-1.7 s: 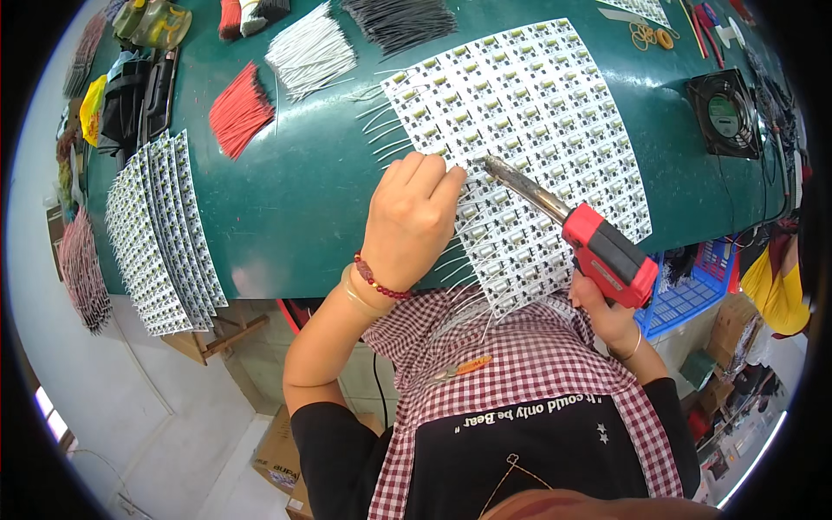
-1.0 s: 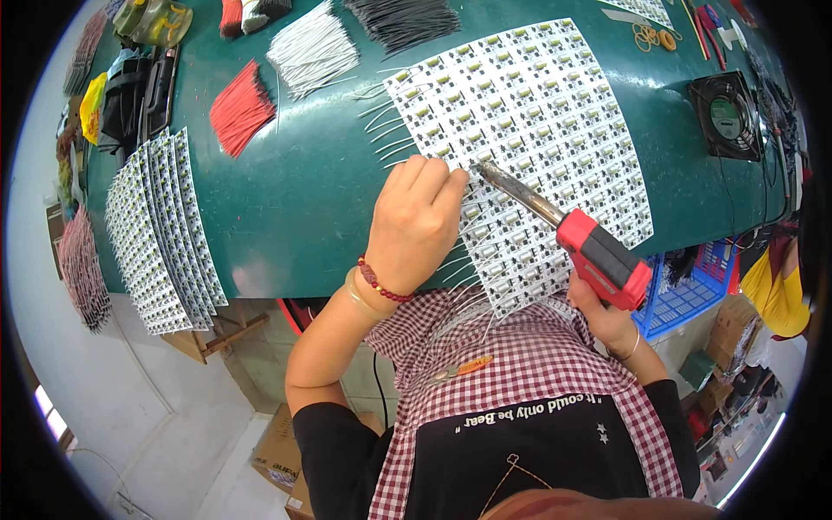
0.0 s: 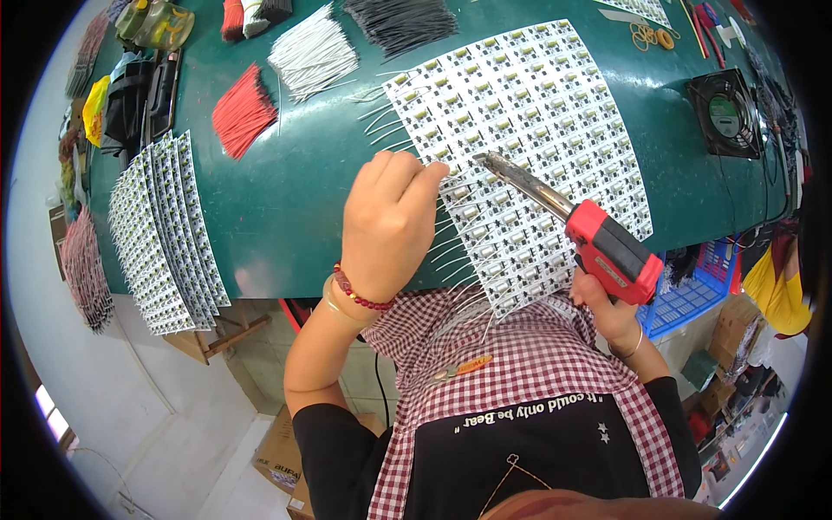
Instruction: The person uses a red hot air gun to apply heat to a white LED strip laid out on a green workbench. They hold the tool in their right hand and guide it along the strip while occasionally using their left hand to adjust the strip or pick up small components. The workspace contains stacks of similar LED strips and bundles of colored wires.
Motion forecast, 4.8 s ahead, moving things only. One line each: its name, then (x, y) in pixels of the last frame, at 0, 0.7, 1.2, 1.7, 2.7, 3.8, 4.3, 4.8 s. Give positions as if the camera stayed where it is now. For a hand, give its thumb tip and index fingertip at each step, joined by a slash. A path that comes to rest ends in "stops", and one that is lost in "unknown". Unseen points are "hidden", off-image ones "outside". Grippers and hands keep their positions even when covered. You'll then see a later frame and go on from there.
red soldering gun: (601, 242) (603, 240) (600, 242) (594, 239) (589, 236) (589, 240) (623, 232) (646, 223)
left hand: (430, 179)/(442, 172) (426, 182)/(434, 172) (444, 185)/(449, 175) (442, 171)/(446, 162) (439, 169)/(446, 160) (441, 170)/(448, 161) (443, 170)/(449, 161) (417, 173)/(426, 155)
right hand: (578, 280)/(578, 255) (579, 281)/(579, 251) (580, 279)/(577, 257) (570, 285)/(568, 259) (566, 282)/(566, 264) (570, 279)/(571, 279) (597, 270)/(594, 237) (623, 264)/(616, 229)

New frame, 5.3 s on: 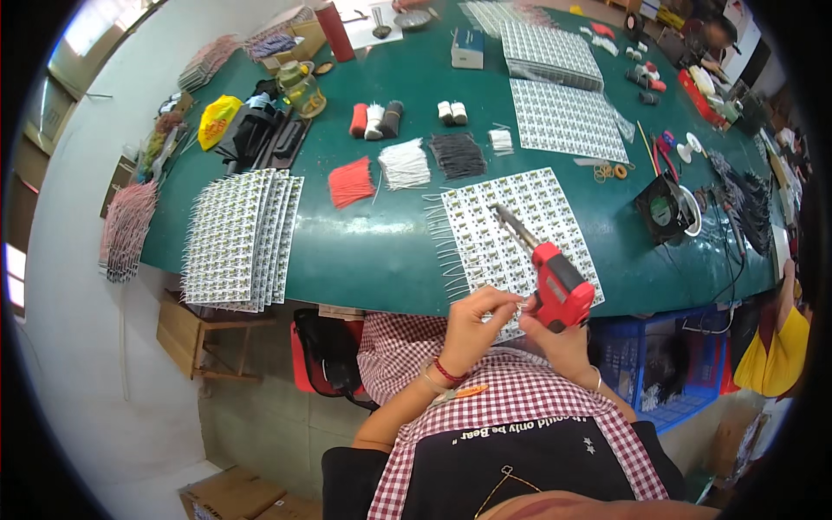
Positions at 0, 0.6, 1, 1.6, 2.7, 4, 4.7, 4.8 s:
red soldering gun: (554, 278) (564, 281) (557, 276) (545, 270) (550, 268) (579, 251) (564, 250) (544, 255)
small bunch of short white wires: (523, 304) (534, 310) (525, 309) (517, 302) (515, 304) (452, 256) (465, 273) (495, 297)
left hand: (509, 306)/(516, 298) (527, 317)/(534, 306) (523, 313)/(524, 307) (512, 307)/(515, 302) (507, 305)/(516, 295) (447, 256)/(445, 254) (457, 273)/(455, 270) (485, 295)/(483, 289)
right hand: (524, 318)/(532, 303) (537, 317)/(543, 301) (533, 311)/(541, 287) (523, 305)/(526, 290) (522, 301)/(526, 295) (550, 283)/(555, 260) (535, 285)/(539, 261) (521, 288)/(523, 269)

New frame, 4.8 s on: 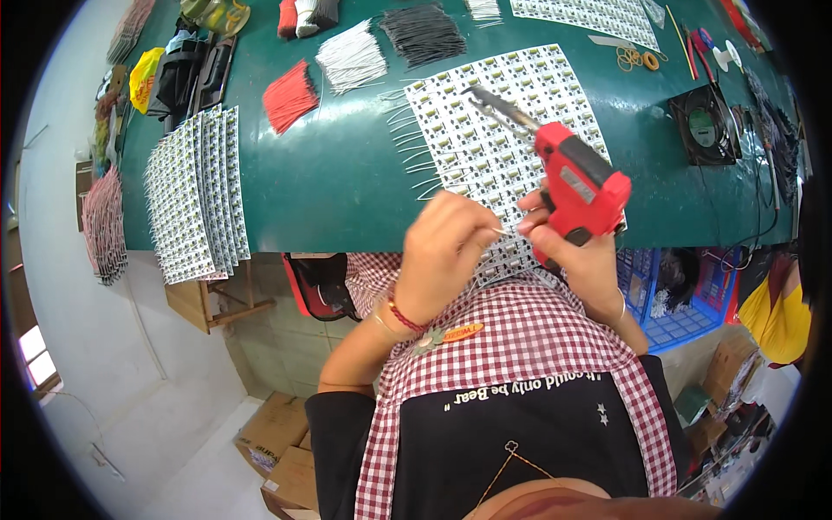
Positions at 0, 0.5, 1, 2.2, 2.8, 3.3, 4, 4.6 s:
red soldering gun: (571, 175) (552, 199) (566, 186) (597, 172) (571, 186) (575, 194) (576, 186) (565, 194)
small bunch of short white wires: (502, 231) (517, 238) (514, 230) (501, 204) (460, 149) (460, 150) (457, 138) (457, 140)
left hand: (488, 228)/(484, 222) (508, 239)/(507, 233) (504, 232)/(503, 225) (486, 203)/(490, 194) (444, 162)/(453, 153) (446, 161)/(453, 154) (437, 150)/(448, 143) (439, 151)/(449, 143)
right hand: (538, 222)/(540, 191) (524, 241)/(531, 211) (532, 233)/(537, 224) (560, 211)/(564, 185) (556, 222)/(562, 199) (557, 231)/(563, 209) (559, 226)/(564, 211) (546, 230)/(553, 220)

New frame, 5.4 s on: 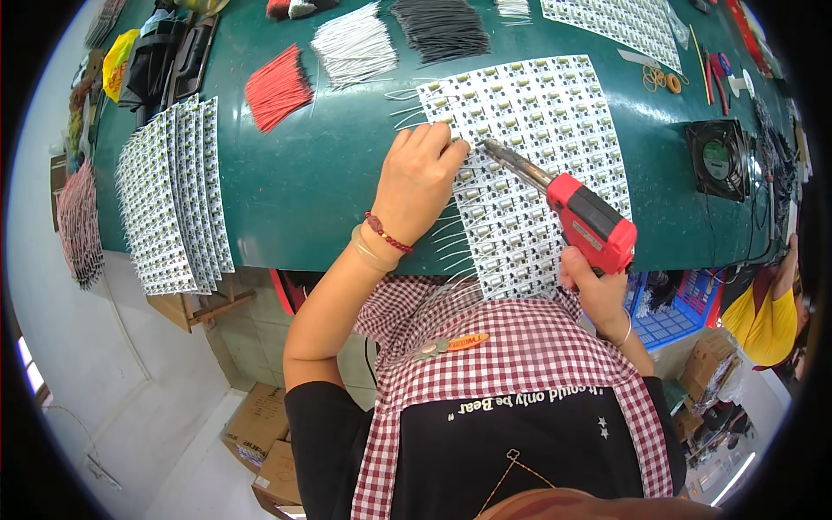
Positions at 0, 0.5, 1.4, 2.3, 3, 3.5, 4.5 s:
red soldering gun: (582, 216) (602, 203) (578, 198) (582, 189) (589, 190) (580, 192) (653, 193)
small bunch of short white wires: (472, 147) (469, 145) (467, 142) (462, 131) (464, 130) (464, 130) hidden
left hand: (449, 156)/(462, 151) (450, 158)/(459, 148) (447, 155)/(459, 146) (442, 144)/(452, 139) (444, 140)/(455, 137) (445, 140)/(456, 136) (429, 144)/(438, 132)
right hand: (559, 252)/(566, 241) (581, 240)/(579, 239) (560, 236)/(565, 221) (564, 228)/(568, 216) (568, 228)/(572, 220) (562, 231)/(565, 220) (649, 228)/(620, 198)

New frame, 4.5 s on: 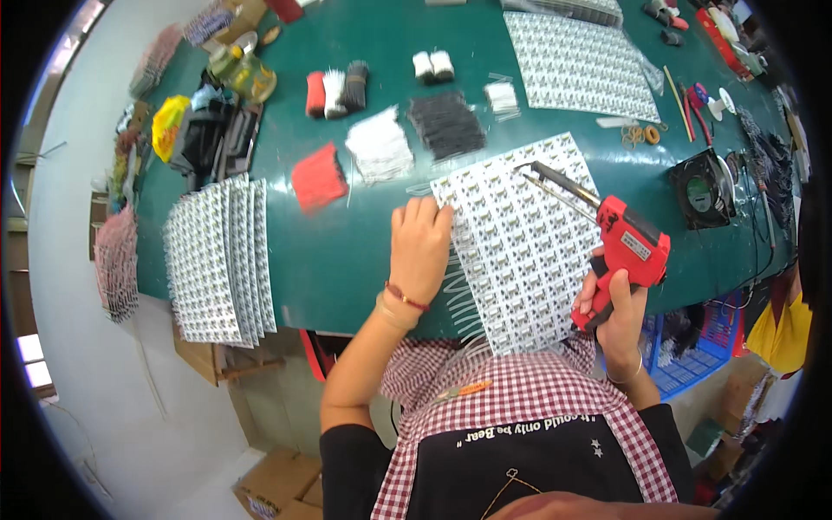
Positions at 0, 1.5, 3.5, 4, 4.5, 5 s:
red soldering gun: (624, 238) (579, 170) (619, 226) (648, 243) (640, 245) (686, 276)
thin silver solder wire: hidden (692, 314) (416, 285) (460, 284) (556, 298) hidden
left hand: (440, 223)/(447, 213) (547, 260)/(545, 262) (599, 313)/(614, 308) (634, 324)/(632, 318) (622, 330)/(616, 323) (589, 332)/(597, 326)

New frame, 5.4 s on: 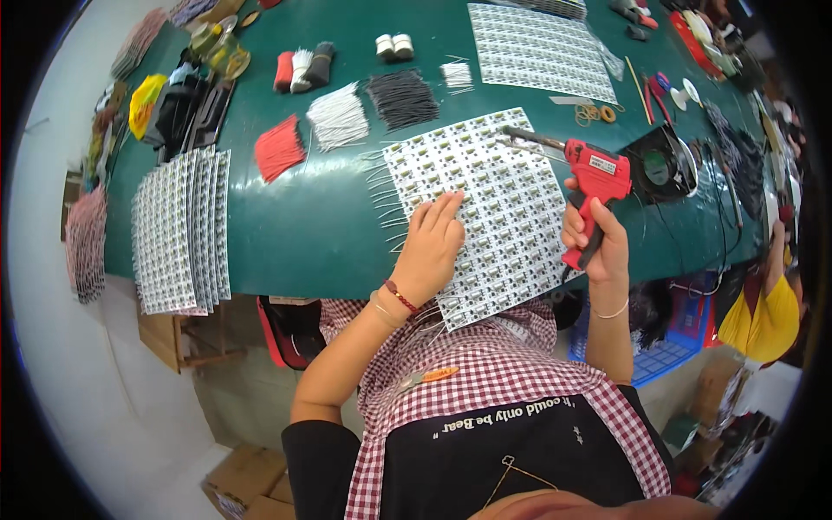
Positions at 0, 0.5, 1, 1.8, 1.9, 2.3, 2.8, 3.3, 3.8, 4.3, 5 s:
red soldering gun: (594, 170) (576, 195) (568, 203) (509, 208) (508, 208) (500, 216) (506, 212) (553, 193) (642, 190) (654, 202) (651, 209)
white LED circuit board panel: (484, 214) (474, 224) (474, 233) stops
small bunch of short white wires: (504, 288) (426, 253) (357, 222) (401, 188) (403, 188) (403, 188) (404, 187) hidden hidden hidden hidden
left hand: (454, 238)/(454, 233) (442, 252)/(444, 247) (354, 228)/(351, 226) (395, 191)/(393, 190) (396, 191)/(393, 191) (395, 192)/(393, 191) (395, 192)/(394, 190) (392, 193)/(392, 192) (462, 101)/(460, 94) (461, 92)/(456, 87) (454, 95)/(464, 84)
right hand: (601, 196)/(571, 184) (577, 217)/(551, 206) (572, 224)/(537, 216) (501, 239)/(500, 237) (499, 241)/(499, 237) (488, 250)/(495, 248) (495, 244)/(501, 242) (545, 219)/(534, 208) (632, 208)/(613, 195) (642, 219)/(625, 204) (639, 225)/(624, 214)

